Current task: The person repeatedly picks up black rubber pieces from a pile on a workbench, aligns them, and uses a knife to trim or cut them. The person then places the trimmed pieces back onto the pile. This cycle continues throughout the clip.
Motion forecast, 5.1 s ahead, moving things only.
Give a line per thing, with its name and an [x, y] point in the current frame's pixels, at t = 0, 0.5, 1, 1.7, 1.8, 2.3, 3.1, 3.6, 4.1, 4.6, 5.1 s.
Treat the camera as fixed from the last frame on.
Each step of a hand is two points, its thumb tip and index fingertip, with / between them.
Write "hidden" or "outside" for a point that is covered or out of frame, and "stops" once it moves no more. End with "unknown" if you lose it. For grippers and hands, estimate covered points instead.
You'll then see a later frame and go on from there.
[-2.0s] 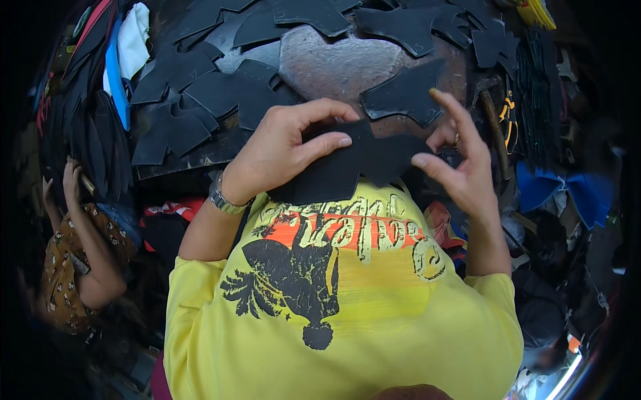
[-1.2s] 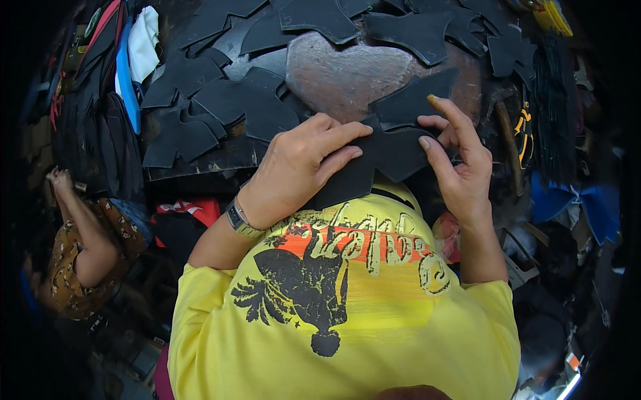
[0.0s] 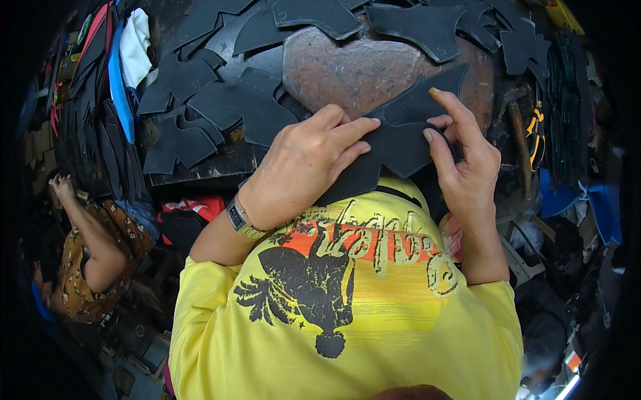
notched black rubber panel: [379, 152] [384, 154] [387, 153] [382, 154] [377, 153] [365, 152] [361, 165] [409, 110] [407, 109] [403, 115] [395, 115]
curved black rubber piece: [418, 102] [422, 101] [428, 103] [425, 93] [424, 90] [411, 79] [421, 76] [468, 85] [468, 85] [467, 83] [445, 91]
wooden-handled hammer: [519, 130] [519, 130] [519, 130] [519, 130] [519, 130] [519, 130] [519, 130] [517, 124] [535, 112] [474, 98] [480, 99]
left hand: [364, 148]/[374, 124] [353, 168]/[383, 132] [353, 170]/[392, 131] [387, 140]/[409, 109] [388, 123]/[411, 86] [394, 127]/[408, 74] [385, 138]/[405, 87] [371, 102]/[401, 68] [365, 153]/[389, 116] [367, 154]/[388, 115] [352, 152]/[353, 128]
right hand: [433, 134]/[435, 88] [434, 143]/[436, 105] [437, 151]/[453, 119] [432, 133]/[449, 95] [426, 134]/[447, 93] [420, 131]/[464, 83] [419, 138]/[424, 107] [507, 148]/[539, 116] [529, 127]/[541, 107] [474, 116]/[488, 82] [458, 127]/[467, 91]

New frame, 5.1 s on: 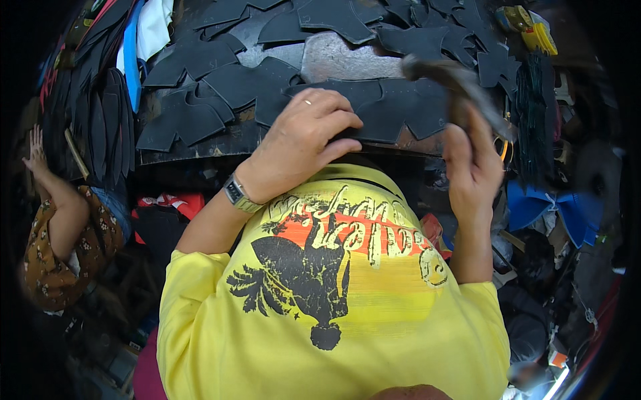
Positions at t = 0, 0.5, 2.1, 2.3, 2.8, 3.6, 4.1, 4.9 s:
notched black rubber panel: [391, 112] [382, 114] [392, 119] [391, 112] [376, 115] [366, 108] [348, 105] [378, 66]
curved black rubber piece: [433, 95] [441, 95] [444, 107] [457, 105] [439, 106] [427, 102] [413, 101] [418, 107]
wooden-handled hammer: [461, 100] [412, 120] [475, 117] [424, 102] [444, 123] [488, 159] [466, 117] [496, 148]
left hand: [351, 143]/[354, 121] [324, 97]/[330, 71] [327, 84]/[339, 62] [323, 82]/[335, 60] [303, 77]/[314, 53] [293, 82]/[299, 47] [271, 85]/[236, 9] [399, 90]/[397, 64]
right hand: [444, 121]/[450, 95] [409, 144]/[415, 122] [441, 145]/[445, 115] [429, 129]/[433, 97] [445, 153]/[455, 125] [461, 181]/[474, 152] [451, 132]/[472, 101] [497, 140]/[509, 128]

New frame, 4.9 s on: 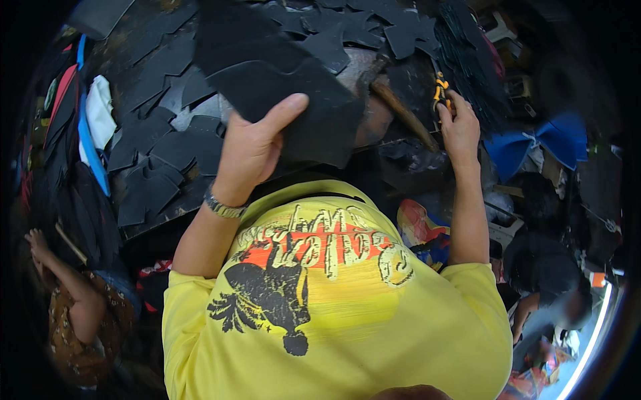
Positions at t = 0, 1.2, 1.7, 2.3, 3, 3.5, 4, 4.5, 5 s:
notched black rubber panel: [275, 90] [368, 170] [369, 166] [365, 166] [346, 136] [326, 136] [335, 141] [452, 60] [429, 64]
curved black rubber piece: [325, 110] [400, 223] [399, 222] [399, 224] [382, 178] [365, 169] [390, 159] [470, 102] hidden
orange and black scissors: [442, 92] [411, 182] [409, 182] [406, 182] [441, 117] [439, 100] [442, 108] [442, 108] hidden
left hand: [300, 103]/[293, 79] [364, 145]/[367, 129] [366, 149]/[364, 132] [364, 149]/[362, 132] [315, 121]/[322, 112] [297, 134]/[302, 119] [292, 143]/[296, 122] [236, 184]/[266, 159] [260, 164]/[264, 145]
right hand: [439, 103]/[447, 86] [399, 213]/[401, 168] [394, 205]/[398, 167] [393, 207]/[398, 170] [442, 138]/[451, 117] [418, 111]/[423, 89] [384, 141]/[372, 110] [483, 81]/[486, 65] [408, 71]/[410, 42]

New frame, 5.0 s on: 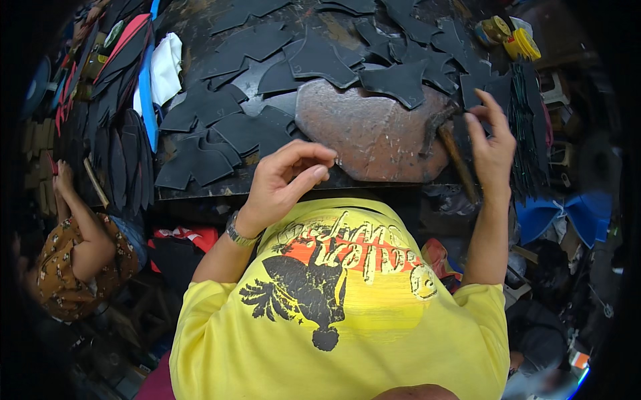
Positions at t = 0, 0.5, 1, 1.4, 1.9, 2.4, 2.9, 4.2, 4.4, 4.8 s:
wooden-handled hammer: [452, 150] [454, 144] [475, 135] [476, 151] stops
curved black rubber piece: [397, 82] [397, 82] [397, 82] [401, 81] [411, 106] [400, 103] [398, 102] [428, 110] stops
curved black rubber piece: [322, 59] [322, 59] [322, 59] [330, 64] [341, 74] [342, 110] [360, 126] [335, 118] stops
notched black rubber panel: hidden hidden hidden hidden hidden hidden [309, 61] [345, 49] [388, 156] [395, 147]
left hand: [322, 172]/[330, 155] [303, 129]/[307, 113] [283, 107]/[289, 91] [315, 78]/[328, 59] [334, 67]/[346, 60] [359, 88]/[364, 81] [377, 114]/[377, 109] [291, 75]/[286, 61] [356, 153]/[351, 137] [372, 151]/[369, 126]
right hand: [471, 122]/[479, 96] [463, 165]/[465, 128] [470, 136]/[480, 106] [419, 92]/[432, 65] [435, 117]/[449, 92] [410, 113]/[415, 79] [412, 118]/[406, 81] [438, 121]/[479, 70] [410, 157]/[410, 123] [411, 127]/[415, 118]

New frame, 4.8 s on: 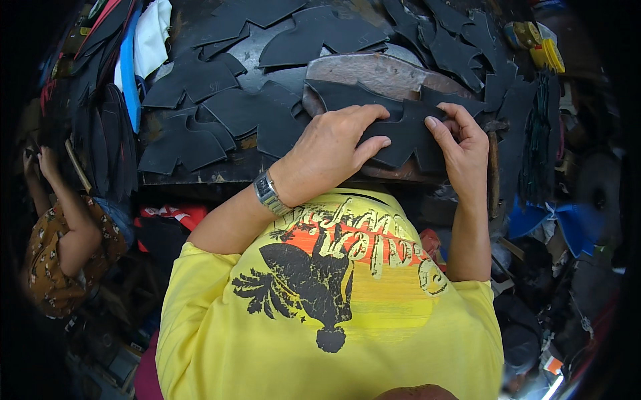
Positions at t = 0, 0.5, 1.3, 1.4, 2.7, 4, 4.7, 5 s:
curved black rubber piece: [456, 103] [456, 103] [456, 103] [456, 103] [456, 103] [456, 103] [442, 102] [449, 104]
curved black rubber piece: [351, 98] [349, 102] [349, 102] [349, 102] [346, 96] [348, 102] [315, 113] hidden
notched black rubber panel: [409, 140] [407, 145] [408, 145] [409, 145] [392, 139] [375, 139] [405, 139] [373, 172]
left hand: [385, 143]/[385, 115] [384, 145]/[385, 116] [381, 149]/[380, 123] [381, 149]/[381, 123] [376, 135]/[380, 121] [352, 177]/[361, 137] [386, 139]/[389, 108] [368, 155]/[363, 144]
right hand: [428, 121]/[433, 110] [429, 133]/[440, 108] [425, 133]/[423, 112] [424, 133]/[421, 112] [386, 157]/[401, 116] [383, 158]/[380, 134] [450, 118]/[476, 87] [463, 114]/[495, 85]

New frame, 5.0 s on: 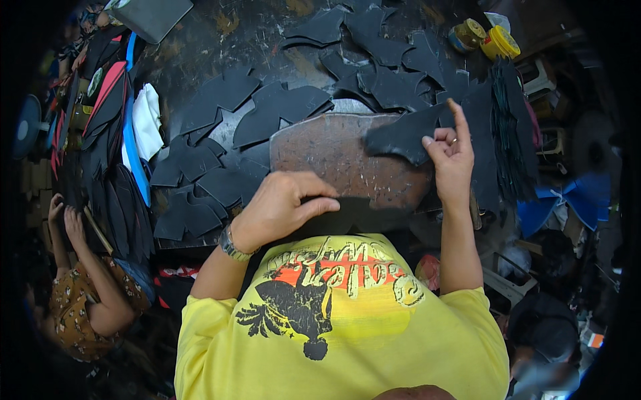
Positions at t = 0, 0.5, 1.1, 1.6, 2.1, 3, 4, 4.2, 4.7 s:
curved black rubber piece: [406, 136] [379, 153] [374, 155] [373, 153] [375, 151] [384, 132] [384, 132] [376, 134] [380, 121]
notched black rubber panel: [346, 217] [351, 210] [351, 208] [356, 208] [358, 206] [364, 202] [352, 241] [356, 245] [355, 248]
curved black rubber piece: [426, 57] [426, 57] [426, 57] [426, 57] [426, 57] [423, 52] [392, 166] [380, 180] [375, 178]
right hand: [422, 141]/[446, 101] [399, 150]/[415, 114] [394, 162]/[401, 125] [393, 158]/[400, 126] [396, 157]/[404, 127] [421, 71]/[440, 43] [421, 148]/[414, 107] [402, 163]/[385, 128] [389, 155]/[375, 132]

